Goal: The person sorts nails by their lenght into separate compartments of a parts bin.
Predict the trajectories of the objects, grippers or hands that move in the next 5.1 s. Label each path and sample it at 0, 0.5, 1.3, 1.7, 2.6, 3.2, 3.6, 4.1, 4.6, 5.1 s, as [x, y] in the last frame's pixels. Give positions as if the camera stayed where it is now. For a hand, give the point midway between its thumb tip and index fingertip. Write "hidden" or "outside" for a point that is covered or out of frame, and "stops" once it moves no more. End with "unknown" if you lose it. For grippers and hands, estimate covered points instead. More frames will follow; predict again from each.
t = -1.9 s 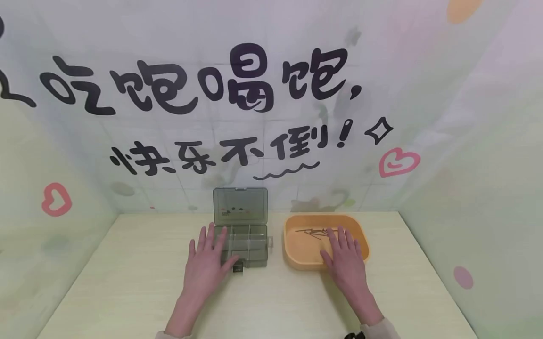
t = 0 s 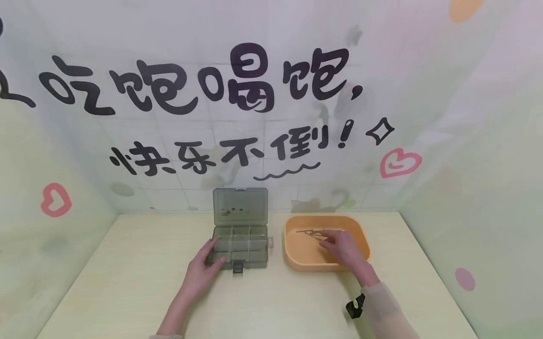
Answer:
right hand: [312, 238] [310, 236] [308, 237] [307, 236] [307, 238] [307, 237] [308, 238] [307, 238] [305, 235] [300, 231]

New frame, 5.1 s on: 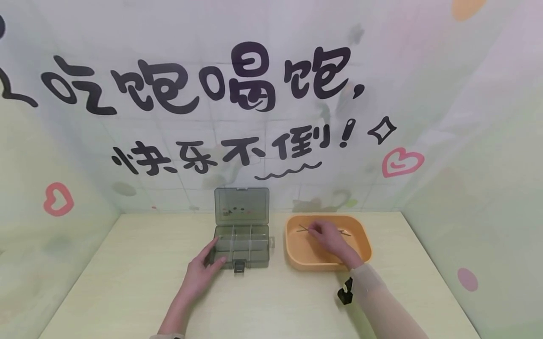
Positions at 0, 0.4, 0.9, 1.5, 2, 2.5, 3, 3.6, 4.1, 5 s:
dark metal nail: [304, 227] [296, 226] [279, 228] [271, 234] [266, 238] [260, 243] [259, 245] [258, 247] [255, 256] [255, 256]
right hand: [301, 231] [292, 229] [277, 232] [268, 236] [264, 241] [257, 246] [256, 248] [255, 248] [255, 246] [267, 237]

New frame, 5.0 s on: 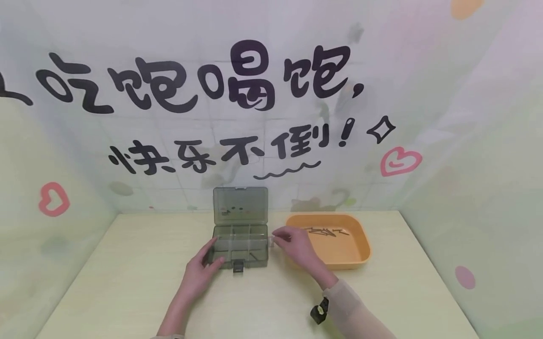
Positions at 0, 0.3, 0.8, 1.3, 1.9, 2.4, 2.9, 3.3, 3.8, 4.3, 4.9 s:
right hand: [266, 237] [273, 234] [291, 231] [309, 231] [315, 231] [314, 232] [315, 236] [312, 236] stops

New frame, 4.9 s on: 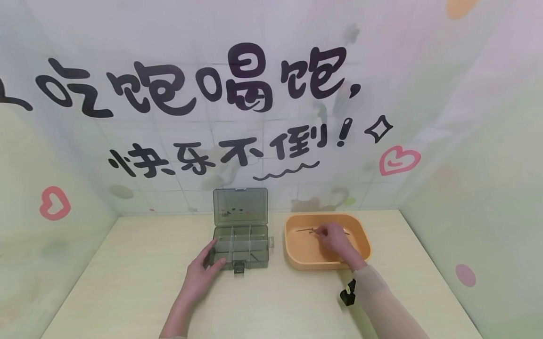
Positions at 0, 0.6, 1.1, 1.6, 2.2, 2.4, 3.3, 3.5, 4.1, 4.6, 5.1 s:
dark metal nail: hidden hidden [306, 229] [298, 227] [285, 229] [281, 229] [265, 235] [259, 238] [256, 244] [256, 255] [256, 255]
right hand: [310, 235] [306, 233] [302, 231] [294, 231] [282, 232] [278, 232] [260, 238] [256, 241] [252, 246] [252, 245] [261, 240]

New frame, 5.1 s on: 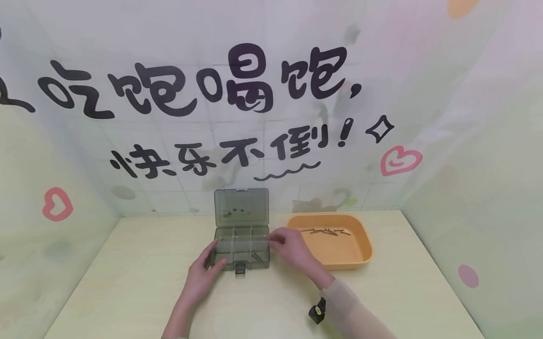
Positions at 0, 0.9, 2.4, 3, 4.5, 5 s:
right hand: [262, 241] [301, 228] [320, 232] [320, 233] [307, 229] [297, 228]

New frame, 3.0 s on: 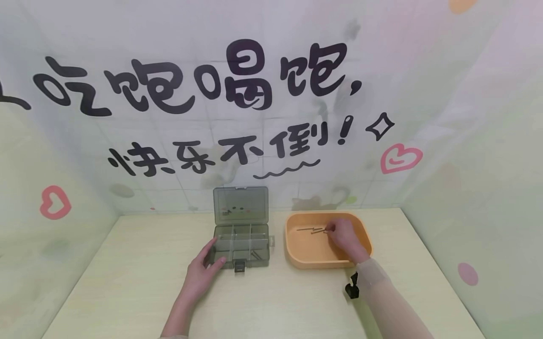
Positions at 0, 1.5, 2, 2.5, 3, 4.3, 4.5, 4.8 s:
dark metal nail: hidden hidden [304, 227] [292, 229] [275, 235] [254, 241] [254, 243] [259, 251]
right hand: [319, 231] [307, 228] [296, 227] [284, 230] [271, 237] [248, 242] stops

